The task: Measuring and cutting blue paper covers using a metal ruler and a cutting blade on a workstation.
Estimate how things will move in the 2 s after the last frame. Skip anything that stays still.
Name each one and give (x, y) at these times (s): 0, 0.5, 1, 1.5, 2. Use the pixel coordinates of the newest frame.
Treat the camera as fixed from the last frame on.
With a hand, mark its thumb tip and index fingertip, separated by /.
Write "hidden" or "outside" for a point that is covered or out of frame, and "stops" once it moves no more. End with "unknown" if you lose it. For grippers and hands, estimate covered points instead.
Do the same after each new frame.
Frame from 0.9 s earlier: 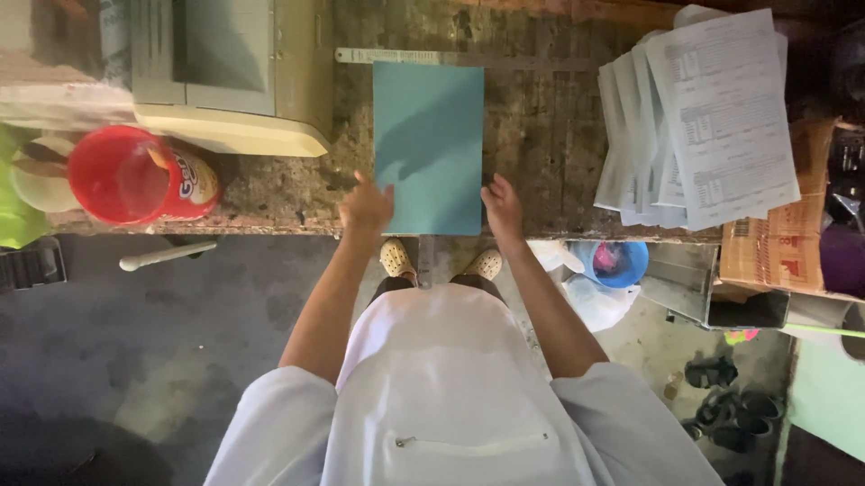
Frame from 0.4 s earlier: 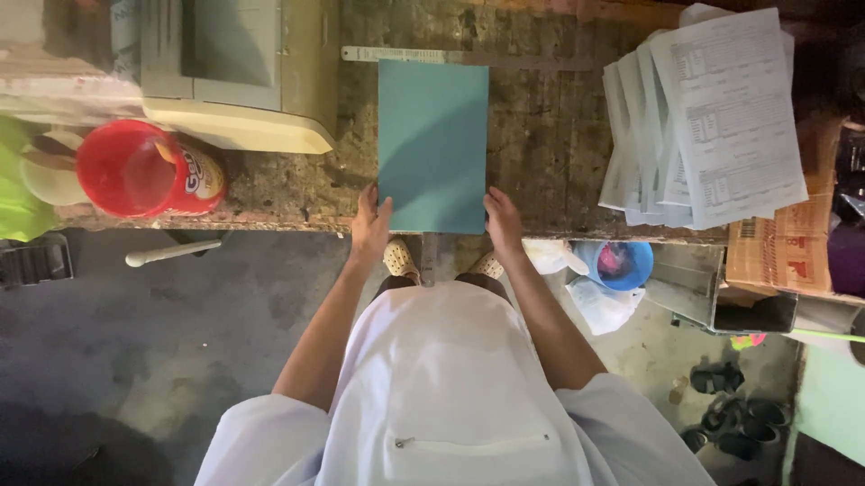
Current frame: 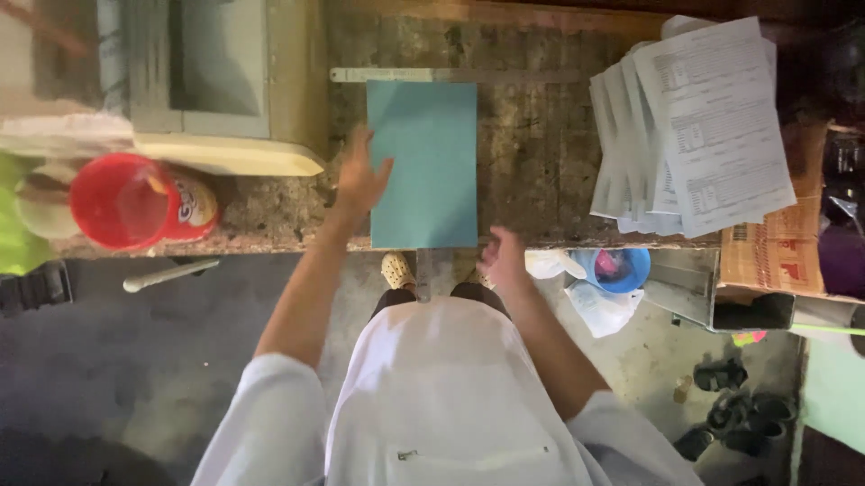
left hand: (390, 158)/(369, 132) (446, 85)/(439, 74) (449, 101)/(440, 86) (387, 89)/(366, 73) (379, 113)/(356, 106)
right hand: (491, 227)/(495, 233) (481, 227)/(465, 237) (489, 209)/(462, 240) (506, 138)/(507, 131) (470, 90)/(481, 95)

